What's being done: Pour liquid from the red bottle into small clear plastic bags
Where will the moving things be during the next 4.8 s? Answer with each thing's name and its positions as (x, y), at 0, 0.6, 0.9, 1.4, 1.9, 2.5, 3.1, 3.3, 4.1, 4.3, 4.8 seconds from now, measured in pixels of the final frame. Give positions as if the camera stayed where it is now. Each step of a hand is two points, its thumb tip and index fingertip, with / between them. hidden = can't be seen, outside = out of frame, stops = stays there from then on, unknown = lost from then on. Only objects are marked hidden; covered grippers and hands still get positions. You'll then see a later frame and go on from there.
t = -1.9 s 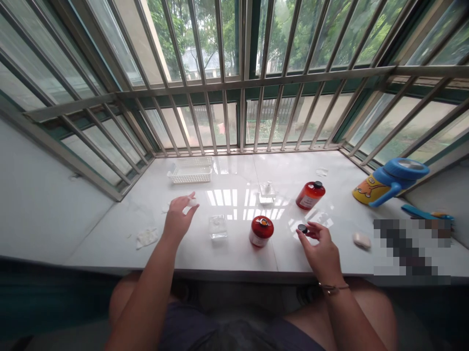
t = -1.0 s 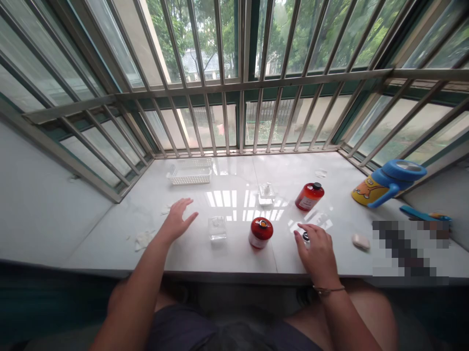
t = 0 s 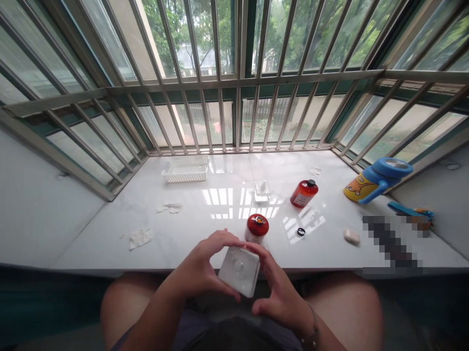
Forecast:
red bottle with white label: (256, 228) (256, 228) (256, 228) (256, 228) (254, 228) (245, 236) (234, 248) (236, 251) (239, 256) stops
clear square bottle: (239, 271) (260, 265) (273, 263) (290, 256) (301, 253) (290, 248) (266, 254) (265, 254) (271, 257) stops
left hand: (239, 304)/(242, 246) (259, 302)/(264, 238) (254, 235)/(259, 216) (266, 247)/(249, 210) (258, 244)/(243, 211) (245, 250)/(244, 222) (234, 263)/(236, 234) (236, 267)/(239, 236) (242, 277)/(244, 241) stops
right hand: (254, 319)/(249, 247) (251, 284)/(263, 245) (263, 276)/(277, 245) (280, 266)/(297, 244) (291, 260)/(308, 243) (284, 258)/(297, 239) (265, 264)/(269, 241) (264, 265)/(266, 241) (270, 269)/(262, 236) (271, 268)/(260, 235) (271, 268)/(258, 234)

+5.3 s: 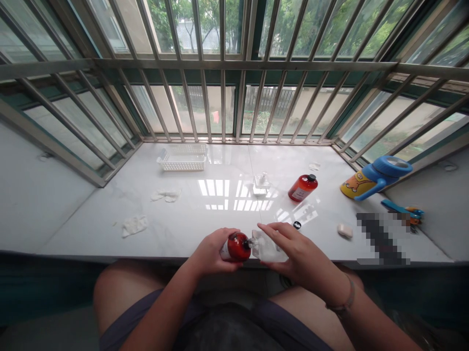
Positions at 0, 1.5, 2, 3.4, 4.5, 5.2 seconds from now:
right hand: (268, 258)/(256, 225) (270, 255)/(256, 226) (272, 254)/(256, 227) (277, 249)/(255, 227) (279, 247)/(255, 227) (275, 239)/(255, 227)

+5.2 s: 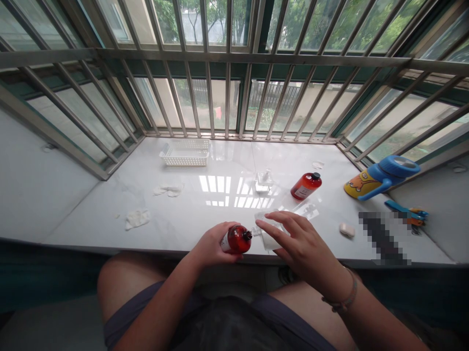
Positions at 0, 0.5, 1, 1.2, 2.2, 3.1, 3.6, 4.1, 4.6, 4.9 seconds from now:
clear square bottle: (270, 233) (270, 231) (270, 228) (269, 227) (268, 222) (265, 217) (265, 217) stops

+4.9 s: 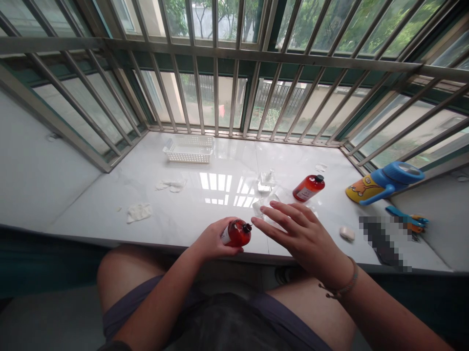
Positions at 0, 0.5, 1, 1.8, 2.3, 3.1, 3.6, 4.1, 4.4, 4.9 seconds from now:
red bottle with white label: (237, 233) (237, 233) (237, 233) (236, 232) (245, 232) (245, 231) (244, 230) (247, 231) stops
clear square bottle: (267, 213) (265, 212) (264, 212) (263, 223) (277, 226) (276, 222) (270, 219) (274, 218) stops
left hand: (241, 252)/(242, 222) (241, 252)/(242, 222) (241, 252)/(242, 222) (241, 252)/(241, 222) (251, 251)/(248, 221) (250, 250)/(249, 220) (249, 248)/(249, 220) (258, 248)/(244, 219) stops
right hand: (275, 228)/(255, 221) (275, 227)/(252, 223) (272, 227)/(250, 224) (267, 229)/(257, 211) (274, 236)/(274, 210) (275, 231)/(260, 210) (275, 225)/(255, 211) (271, 231)/(262, 206) (275, 232)/(263, 207) (274, 231)/(258, 208)

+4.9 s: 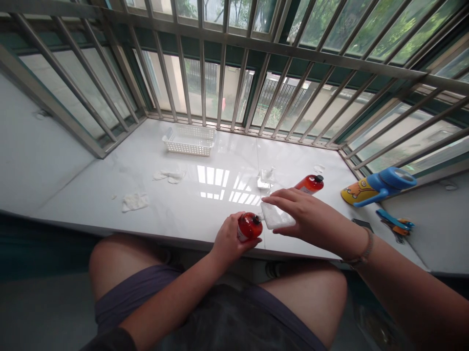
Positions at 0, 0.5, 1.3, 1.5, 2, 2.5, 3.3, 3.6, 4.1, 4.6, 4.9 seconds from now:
red bottle with white label: (249, 226) (249, 227) (249, 226) (249, 226) (247, 223) (263, 195) (285, 197) stops
clear square bottle: (278, 214) (273, 216) (271, 217) (271, 217) (280, 220) (306, 233) (316, 224) stops
left hand: (260, 241)/(246, 215) (259, 241)/(246, 214) (259, 240)/(246, 215) (259, 240)/(246, 215) (257, 238)/(245, 212) (276, 205)/(262, 186) (273, 234)/(272, 220) (206, 219)/(209, 217) (149, 183)/(150, 181) (153, 211)/(149, 207) (143, 204)/(136, 198)
right hand: (275, 227)/(262, 203) (273, 226)/(256, 204) (274, 226)/(253, 207) (274, 226)/(253, 207) (275, 229)/(276, 202) (303, 242)/(318, 230) (310, 226)/(327, 220) (308, 224)/(332, 219) (312, 226)/(334, 221) (312, 225)/(331, 221) (312, 225)/(330, 221)

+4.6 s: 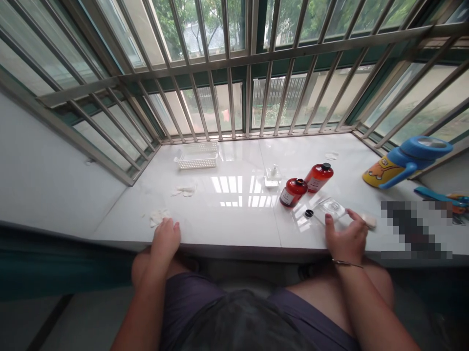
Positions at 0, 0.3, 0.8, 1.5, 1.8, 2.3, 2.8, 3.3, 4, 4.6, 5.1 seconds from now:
red bottle with white label: (293, 192) (293, 192) (293, 192) (293, 192) (293, 192) (293, 192) (293, 192) (293, 192) (293, 192) (298, 192) (246, 215)
crumpled white wipe: (158, 217) (161, 216) (183, 217) (270, 215) (234, 203) (187, 210) (288, 217) (201, 209) (159, 214) stops
left hand: (174, 223)/(171, 220) (165, 217)/(160, 214) (190, 221)/(186, 215) (280, 229)/(273, 213) (242, 213)/(237, 201) (192, 215)/(183, 210) (295, 234)/(290, 217) (207, 218)/(202, 209) (226, 207)/(227, 200) (314, 203)/(302, 182) (257, 223)/(249, 203)
right hand: (326, 216)/(349, 209) (326, 216)/(348, 209) (326, 217)/(349, 210) (326, 216)/(347, 210) (326, 216)/(347, 209) (326, 216)/(347, 209) (326, 216)/(347, 210) (326, 216)/(347, 210) (326, 215)/(346, 209) (326, 222)/(339, 213) (301, 218)/(301, 212)

